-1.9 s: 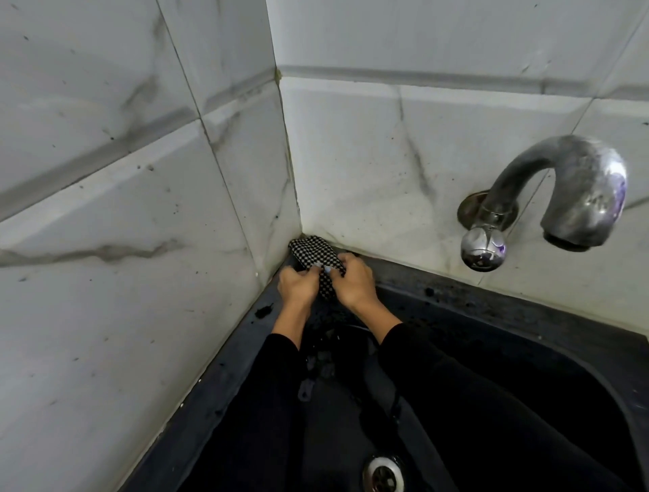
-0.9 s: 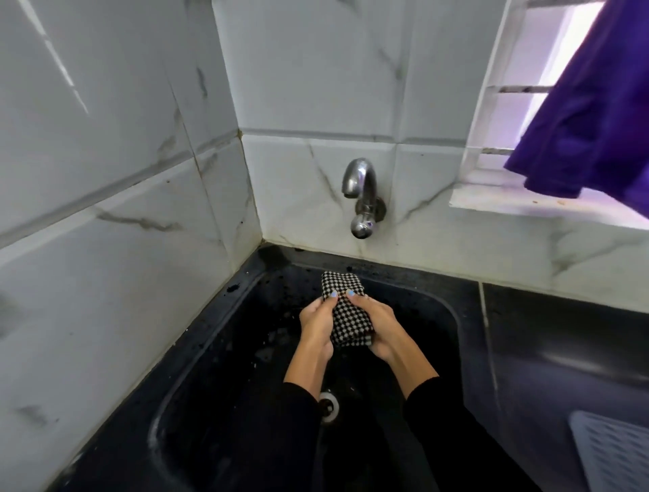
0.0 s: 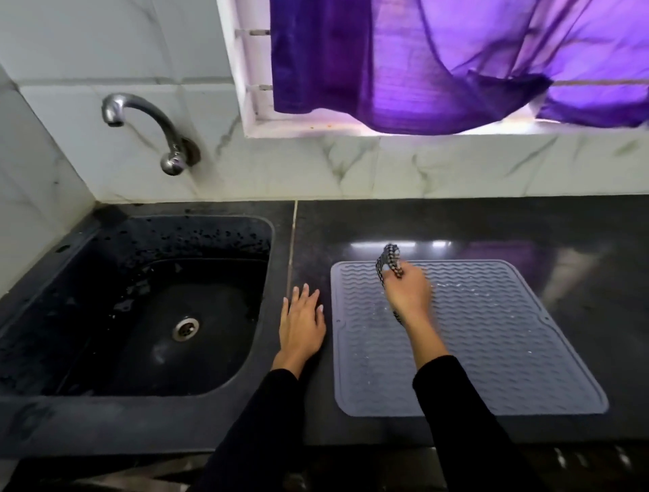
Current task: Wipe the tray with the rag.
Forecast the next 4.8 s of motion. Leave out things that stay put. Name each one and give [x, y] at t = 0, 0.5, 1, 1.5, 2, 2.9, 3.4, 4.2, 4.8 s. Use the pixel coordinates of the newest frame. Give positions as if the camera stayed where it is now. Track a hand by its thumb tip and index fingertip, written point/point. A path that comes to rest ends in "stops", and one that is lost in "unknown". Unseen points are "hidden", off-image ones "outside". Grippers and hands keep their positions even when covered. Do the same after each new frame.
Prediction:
black-and-white checkered rag: [390, 268] [355, 298] [380, 286] [371, 284] [399, 273] [404, 273] [431, 270] [453, 269] [460, 273]
left hand: [318, 303]/[314, 286] [328, 303]/[325, 277] [334, 292]/[327, 275] [341, 287]/[326, 268] stops
right hand: [385, 268]/[385, 269] [340, 331]/[349, 323] [385, 275]/[378, 287] [373, 303]/[374, 278] [409, 282]/[405, 269] [400, 285]/[408, 272] [435, 267]/[431, 267] [460, 267]/[454, 269] [461, 284]/[463, 270]

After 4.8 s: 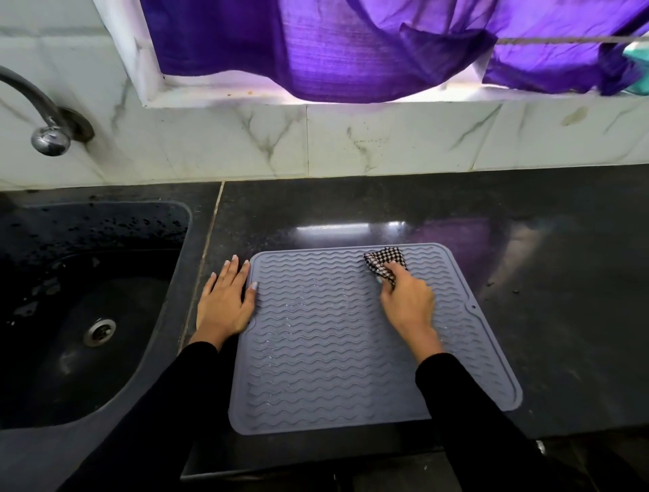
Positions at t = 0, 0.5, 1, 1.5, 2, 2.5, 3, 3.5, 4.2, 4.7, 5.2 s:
black-and-white checkered rag: [385, 264] [394, 261] [407, 266] [405, 272] [452, 271] [422, 279] [475, 278] [434, 312] [392, 307] [428, 291] [401, 307]
left hand: [253, 282]/[244, 260] [253, 282]/[233, 262] [252, 283]/[235, 262] [253, 283]/[241, 262] [254, 284]/[241, 263] [253, 282]/[244, 264] [255, 307]/[242, 283] [254, 313]/[239, 287] stops
right hand: [386, 276]/[390, 260] [395, 267]/[403, 255] [408, 264]/[407, 253] [401, 286]/[414, 262] [454, 268]/[449, 265] [422, 296]/[428, 269] [472, 287]/[473, 273] [419, 327]/[443, 297] [383, 325]/[403, 294] [424, 307]/[439, 281] [396, 324]/[404, 293]

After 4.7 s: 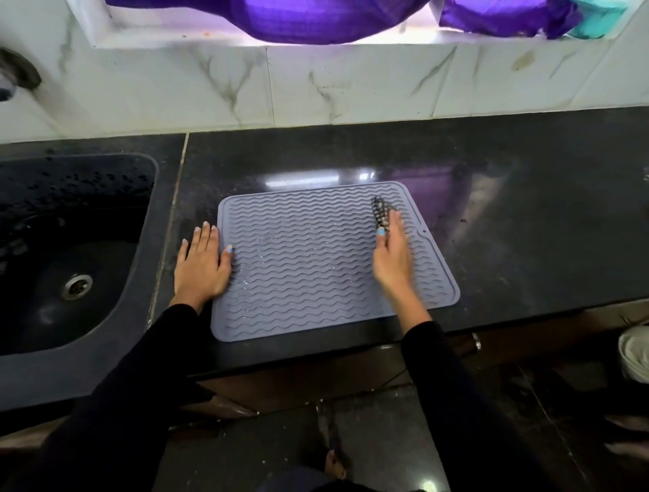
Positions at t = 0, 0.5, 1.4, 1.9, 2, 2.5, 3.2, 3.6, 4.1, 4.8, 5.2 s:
black-and-white checkered rag: [382, 216] [361, 234] [319, 233] [296, 236] [296, 235] [326, 213] [307, 239] [227, 264] [234, 260] [225, 268] [231, 262]
left hand: [227, 248]/[211, 228] [227, 248]/[210, 228] [224, 246]/[210, 224] [220, 248]/[210, 227] [220, 249]/[211, 225] [212, 250]/[210, 230] [212, 250]/[210, 229] [205, 258]/[212, 229] [208, 254]/[212, 233] stops
right hand: [379, 229]/[393, 208] [356, 249]/[363, 223] [322, 245]/[323, 220] [282, 250]/[303, 219] [286, 252]/[302, 218] [323, 218]/[332, 204] [300, 252]/[311, 225] [221, 286]/[234, 258] [240, 263]/[242, 246] [219, 287]/[229, 253] [220, 280]/[237, 244]

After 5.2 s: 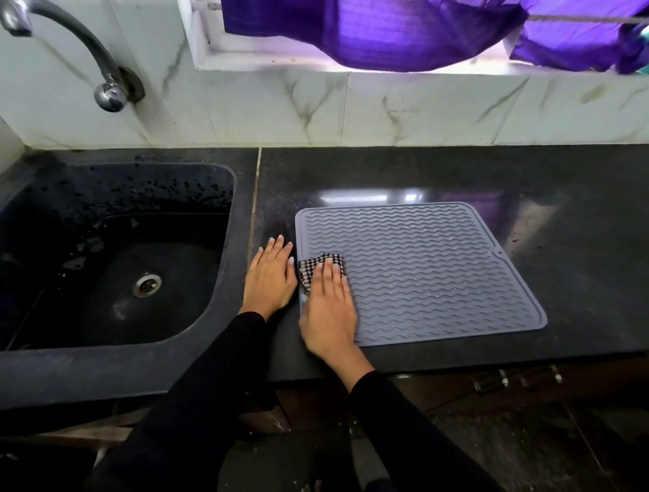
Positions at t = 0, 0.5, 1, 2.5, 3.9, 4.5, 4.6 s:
black-and-white checkered rag: [320, 271] [348, 266] [331, 257] [343, 242] [411, 220] [407, 240] [422, 245]
left hand: [289, 258]/[287, 240] [292, 258]/[288, 238] [296, 260]/[288, 239] [305, 247]/[287, 227] [311, 251]/[292, 226] [306, 247]/[292, 224] [305, 245]/[289, 225]
right hand: [309, 288]/[327, 254] [356, 257]/[350, 250] [323, 275]/[331, 243] [337, 257]/[341, 233] [414, 225]/[415, 214] [403, 253]/[407, 230] [432, 241]/[428, 230]

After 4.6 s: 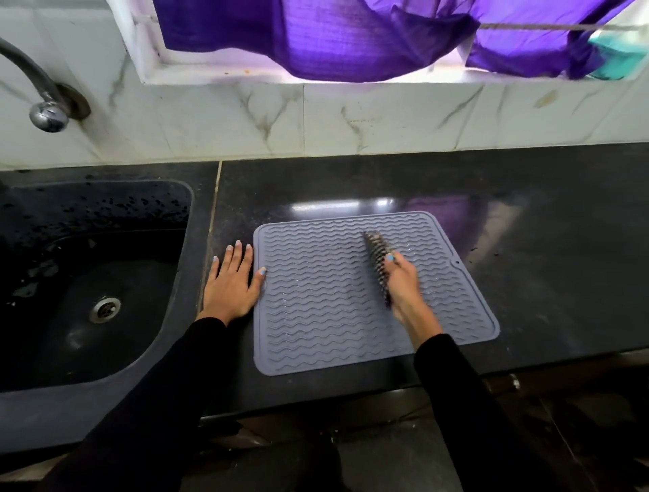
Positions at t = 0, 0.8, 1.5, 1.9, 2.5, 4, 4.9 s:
black-and-white checkered rag: [378, 262] [393, 264] [420, 264] [462, 250] [450, 260] [399, 232] [393, 243]
right hand: [387, 257]/[384, 246] [389, 281]/[398, 255] [402, 283]/[420, 250] [466, 256]/[471, 240] [444, 268]/[454, 252] [392, 244]/[394, 223] [386, 257]/[391, 234]

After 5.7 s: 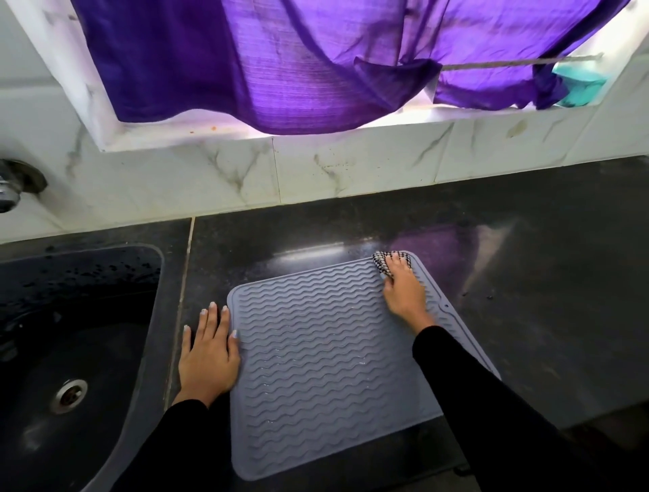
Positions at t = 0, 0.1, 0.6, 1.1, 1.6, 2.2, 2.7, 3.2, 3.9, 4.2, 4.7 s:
black-and-white checkered rag: [390, 264] [391, 262] [423, 305] [425, 300] [428, 321] [442, 321] [443, 322] [380, 327] [340, 334] [341, 333] [309, 343]
left hand: [232, 332]/[221, 306] [231, 331]/[221, 306] [228, 329]/[209, 311] [232, 341]/[220, 317] [235, 341]/[220, 318] [236, 342]/[220, 317] [235, 341]/[219, 316] [234, 341]/[220, 317] [233, 342]/[220, 318] [232, 343]/[221, 319] [225, 368]/[219, 332]
right hand: [384, 275]/[387, 254] [393, 267]/[391, 256] [409, 320]/[423, 293] [421, 311]/[426, 290] [413, 338]/[437, 308] [444, 335]/[450, 309] [450, 329]/[451, 308] [377, 349]/[383, 308] [334, 363]/[336, 332] [332, 369]/[335, 338] [310, 359]/[315, 332]

